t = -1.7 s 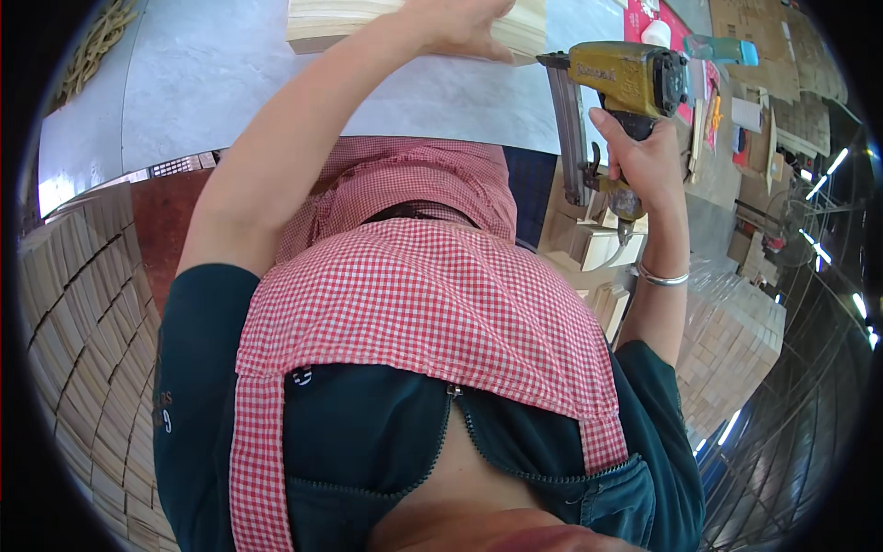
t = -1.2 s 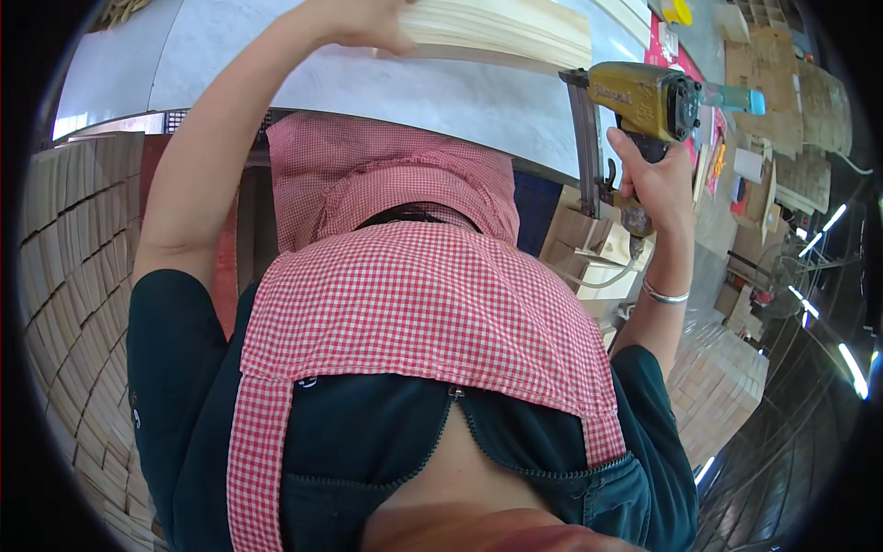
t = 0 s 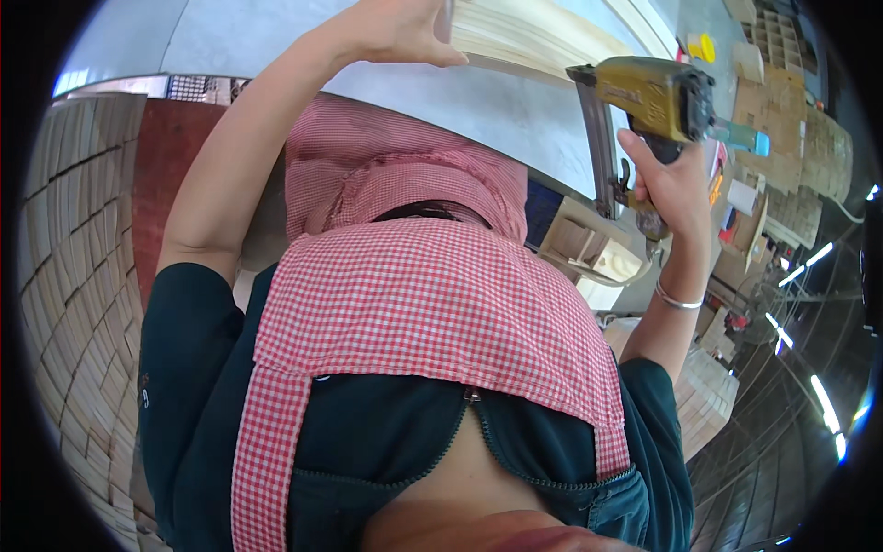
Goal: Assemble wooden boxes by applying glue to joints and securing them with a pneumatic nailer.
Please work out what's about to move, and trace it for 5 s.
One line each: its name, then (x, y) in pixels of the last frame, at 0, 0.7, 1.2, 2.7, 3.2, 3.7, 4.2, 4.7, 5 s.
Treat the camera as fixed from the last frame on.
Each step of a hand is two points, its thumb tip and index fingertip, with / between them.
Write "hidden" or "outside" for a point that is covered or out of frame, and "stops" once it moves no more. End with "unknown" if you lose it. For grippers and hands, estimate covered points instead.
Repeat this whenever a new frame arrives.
yellow pneumatic nail gun: (643, 110) (574, 90) (586, 87) (718, 186) stops
long open wooden box: (531, 36) (517, 23) (520, 24) outside outside outside (431, 7) (450, 7) (431, 4)
left hand: (438, 58)/(438, 20) (457, 65)/(462, 18) (459, 67)/(464, 19) outside outside outside outside outside outside
right hand: (618, 131)/(628, 143) (557, 126)/(576, 127) (562, 124)/(581, 121) (392, 92)/(388, 50) (400, 78)/(401, 44) (410, 86)/(414, 55) (413, 93)/(412, 59) (429, 85)/(431, 53) (416, 81)/(412, 52)

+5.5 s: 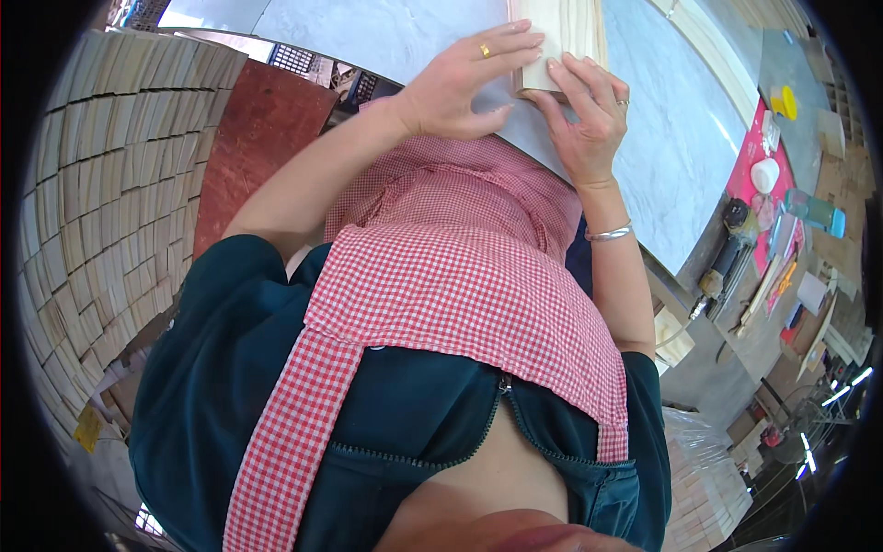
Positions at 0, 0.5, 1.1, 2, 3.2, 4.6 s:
yellow pneumatic nail gun: (730, 239) (730, 239) (730, 239) (725, 220) (668, 170) hidden
long open wooden box: (559, 25) (560, 32) (553, 35) (565, 61) (600, 88) (615, 92)
left hand: (515, 89)/(538, 49) (518, 89)/(543, 59) (510, 91)/(534, 62) (530, 107)/(553, 85) (571, 136)/(592, 101) (593, 138)/(613, 95)
right hand: (531, 90)/(547, 64) (560, 94)/(562, 68) (703, 159)/(723, 152) (707, 224)/(712, 234) (659, 205)/(666, 213) unknown

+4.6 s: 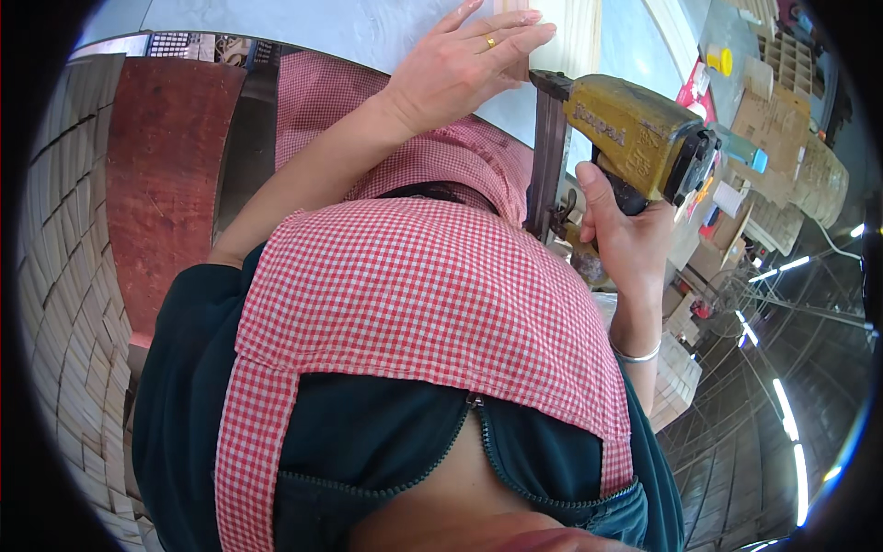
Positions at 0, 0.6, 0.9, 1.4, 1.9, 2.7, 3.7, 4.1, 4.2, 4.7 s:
yellow pneumatic nail gun: hidden (647, 174) (629, 230) (699, 154) (641, 107) (510, 122) (478, 151) (470, 153) (465, 152) (378, 90)
long open wooden box: (555, 25) (541, 4) outside outside outside outside (471, 9) (475, 12) (475, 10) outside
left hand: (522, 76)/(552, 29) (508, 26)/outside outside (496, 37)/outside (473, 32)/outside (383, 61)/outside (399, 66)/outside (404, 62)/outside (404, 63)/outside (408, 62)/outside

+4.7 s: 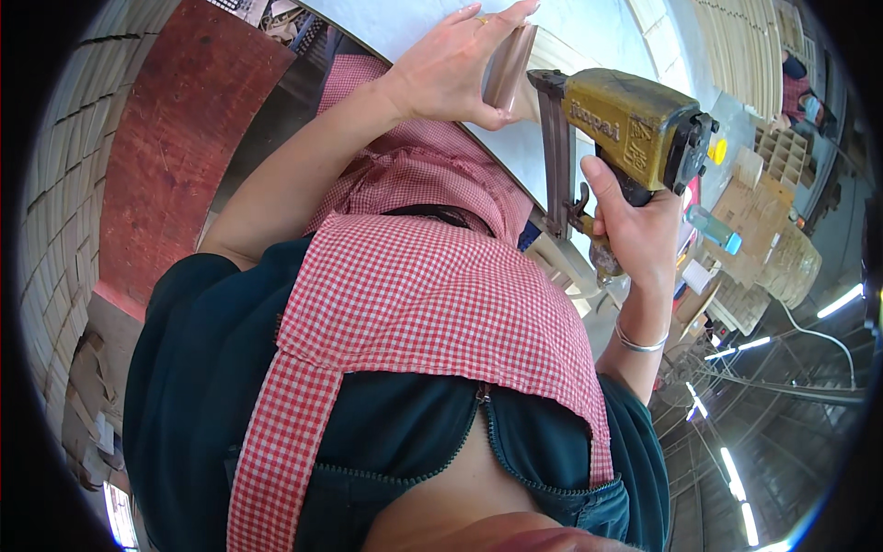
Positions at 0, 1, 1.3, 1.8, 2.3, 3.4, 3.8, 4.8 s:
yellow pneumatic nail gun: (628, 138) (702, 227) (683, 254) (742, 293) stops
long open wooden box: (573, 66) (571, 50) (512, 29) (557, 48) (570, 30) (575, 23) (592, 29) (574, 12)
left hand: (516, 111)/(536, 2) (494, 21)/(476, 8) outside/(393, 1) (473, 5)/outside outside (592, 116)/(619, 70) (598, 118)/(625, 73) (555, 95)/(607, 60)
right hand: (586, 170)/(602, 160) (666, 242)/(687, 232) (668, 265)/(688, 259) (700, 205)/(701, 208) (660, 79)/(643, 92) (604, 80)/(598, 85) (620, 87)/(611, 89) (575, 131)/(583, 104)

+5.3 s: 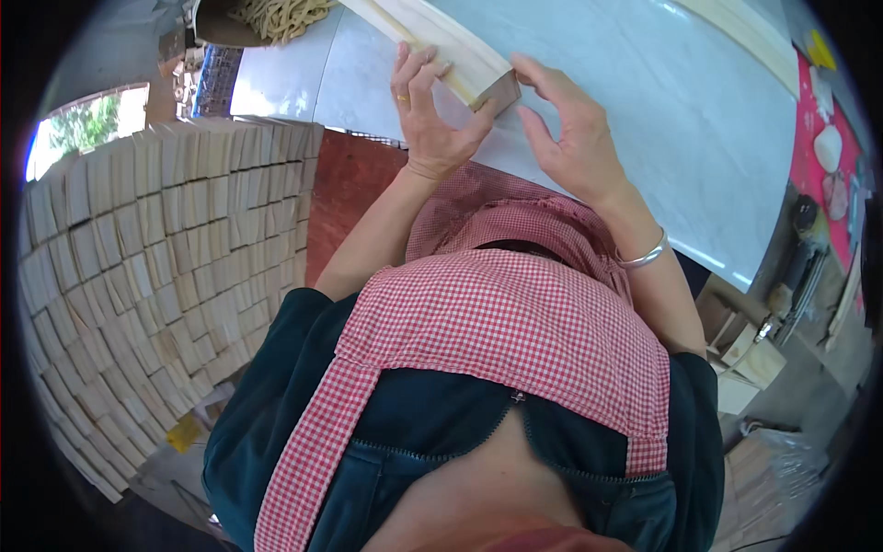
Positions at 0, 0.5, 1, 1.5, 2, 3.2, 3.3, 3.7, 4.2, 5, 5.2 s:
yellow pneumatic nail gun: (800, 248) (766, 206) (741, 168) (572, 89) (581, 90) (567, 92) (578, 93) (728, 179) (737, 239) (774, 261) (774, 261)
long open wooden box: (435, 39) (413, 45) (420, 56) (468, 55) (467, 61) (479, 68) (479, 67) (452, 28) (469, 15) (451, 59) (465, 82)
left hand: (494, 105)/(461, 61) (470, 97)/(471, 74) (472, 97)/(470, 76) (512, 96)/(514, 76) (512, 100)/(515, 81) (521, 105)/(520, 80) (523, 108)/(521, 78) (479, 53)/(458, 39) (461, 121)/(473, 87) (524, 133)/(513, 100) (525, 136)/(522, 117)
right hand: (534, 113)/(522, 66) (757, 223)/(775, 229) (728, 187)/(737, 201) (606, 118)/(627, 118) (605, 121)/(624, 127) (591, 127)/(619, 115) (601, 129)/(631, 115) (716, 209)/(730, 190) (726, 249)/(741, 244) (642, 180)/(649, 157) (612, 186)/(616, 159)

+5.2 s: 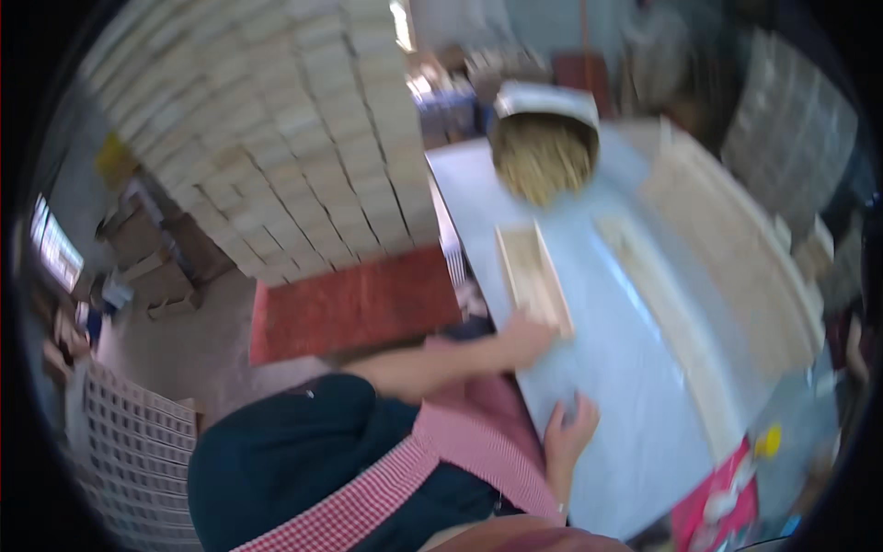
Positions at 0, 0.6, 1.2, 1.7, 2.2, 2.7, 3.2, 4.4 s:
long open wooden box: (534, 280) outside hidden hidden hidden hidden hidden hidden
long grooved wooden strip: (672, 331) (672, 331) (672, 331) (672, 331) (672, 331) (674, 304) (635, 334) (587, 274)
left hand: (537, 334)/(545, 324) (278, 16)/outside unknown
right hand: (560, 401)/(577, 388) (506, 342)/(518, 309) (514, 338)/(521, 314) (492, 334)/(502, 301) (659, 333)/(668, 318) (701, 408)/(710, 398) (675, 477)/(681, 469) (570, 343)/(574, 338)

